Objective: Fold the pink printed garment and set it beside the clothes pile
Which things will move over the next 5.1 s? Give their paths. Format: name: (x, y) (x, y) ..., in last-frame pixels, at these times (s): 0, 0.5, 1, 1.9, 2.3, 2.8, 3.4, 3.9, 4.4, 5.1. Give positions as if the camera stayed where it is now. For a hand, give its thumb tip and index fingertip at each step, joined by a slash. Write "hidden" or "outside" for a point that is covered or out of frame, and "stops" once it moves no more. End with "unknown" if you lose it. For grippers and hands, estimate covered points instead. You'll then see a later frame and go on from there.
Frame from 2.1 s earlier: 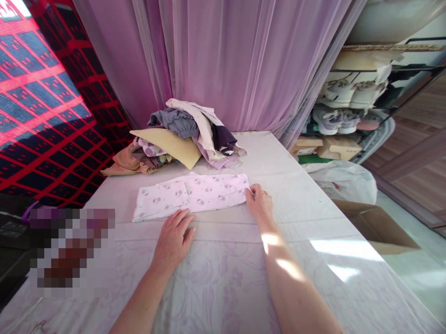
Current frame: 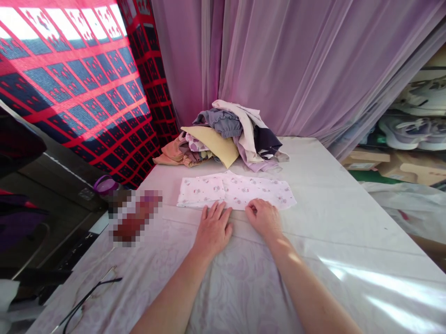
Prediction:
right hand: (250, 207)/(249, 210) (261, 209)/(251, 206) (262, 210)/(253, 208) (259, 206)/(254, 205) stops

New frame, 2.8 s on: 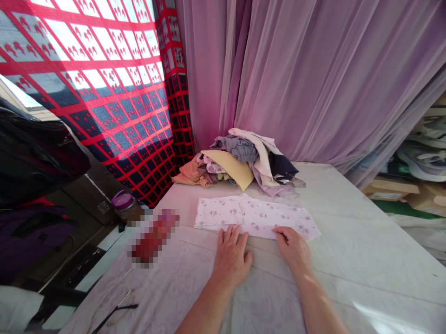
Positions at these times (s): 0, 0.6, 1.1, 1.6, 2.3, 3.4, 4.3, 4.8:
left hand: (250, 252)/(248, 234) (250, 252)/(248, 234) (250, 252)/(248, 234) (248, 251)/(248, 233) (248, 251)/(248, 233) (196, 226)/(195, 221) (194, 222)/(196, 220) (195, 225)/(199, 218)
right hand: (280, 234)/(273, 232) (280, 233)/(273, 232) (280, 233)/(273, 232) (281, 234)/(273, 232) (281, 233)/(273, 232) (280, 233)/(273, 232) (245, 215)/(247, 220) (242, 215)/(244, 212)

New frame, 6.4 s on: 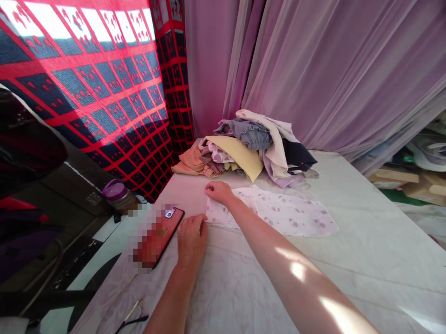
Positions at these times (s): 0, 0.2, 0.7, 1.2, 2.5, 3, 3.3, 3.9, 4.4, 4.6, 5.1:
pink printed garment: (268, 210) (268, 210) (268, 210) (268, 210) (262, 208) (263, 209) (267, 208) (249, 205) (241, 207) stops
left hand: (202, 223)/(206, 220) (202, 224)/(208, 220) (207, 230)/(213, 223) (203, 225)/(207, 218) (209, 220)/(203, 215) (202, 211)/(198, 216) (204, 207)/(197, 199) (165, 192)/(170, 186) (156, 199)/(164, 189) stops
right hand: (207, 191)/(205, 191) (208, 189)/(206, 189) (208, 201)/(206, 203) (206, 207)/(206, 202) (198, 172)/(202, 154) (197, 181)/(197, 162) (204, 178)/(203, 161) (212, 198)/(206, 196) (211, 209)/(204, 202) (206, 218)/(203, 211) (204, 205)/(205, 196)

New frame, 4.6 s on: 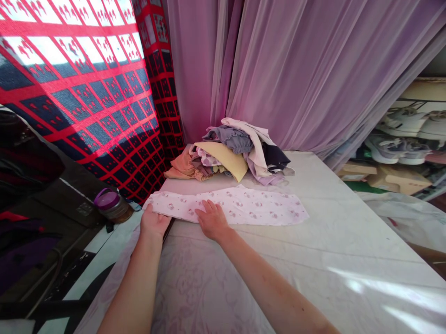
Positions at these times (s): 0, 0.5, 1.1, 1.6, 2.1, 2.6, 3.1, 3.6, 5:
pink printed garment: (229, 205) (230, 205) (230, 205) (252, 204) stops
left hand: (150, 203)/(158, 194) (151, 200)/(159, 192) (157, 196)/(164, 186) (207, 189)/(211, 187) (241, 210)/(241, 201) (211, 206)/(207, 196) (201, 195)/(201, 195) (207, 198)/(205, 197) (220, 209)/(214, 196)
right hand: (198, 217)/(195, 212) (196, 205)/(197, 198) (190, 227)/(192, 216) (228, 191)/(222, 188) (236, 200)/(239, 193) (244, 206)/(242, 191) (234, 213)/(228, 210) (233, 214)/(228, 212) (230, 218)/(231, 206)

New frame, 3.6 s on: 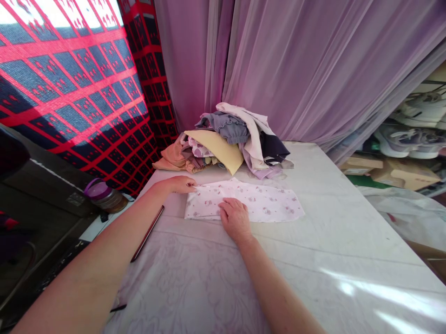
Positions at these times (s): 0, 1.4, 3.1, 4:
pink printed garment: (243, 199) (246, 199) (229, 205) hidden
left hand: (196, 192)/(196, 191) (210, 204)/(204, 189) (188, 200)/(185, 202) unknown
right hand: (223, 210)/(218, 207) (220, 214)/(222, 201) (261, 211)/(264, 196) unknown

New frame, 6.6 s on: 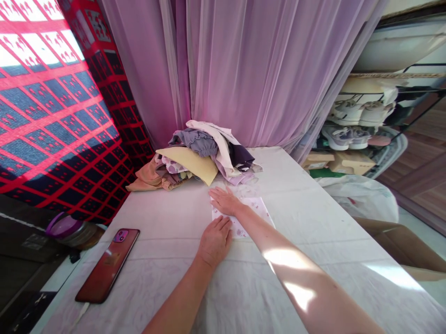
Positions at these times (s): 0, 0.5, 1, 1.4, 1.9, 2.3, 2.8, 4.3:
pink printed garment: (242, 214) (242, 214) (242, 214) (242, 214) (241, 215) (225, 225) (219, 227) (219, 227)
left hand: (229, 231)/(234, 222) (229, 229)/(233, 222) (228, 228)/(231, 221) (213, 217)/(210, 211) (217, 220)/(215, 224) (198, 223)/(194, 216) (185, 228)/(186, 223) (188, 231)/(190, 226)
right hand: (211, 201)/(207, 192) (237, 212)/(235, 201) (257, 212)/(254, 203) (267, 215)/(266, 207) (262, 218)/(265, 209) (260, 224)/(259, 218) (259, 228)/(255, 224) (253, 215)/(253, 215)

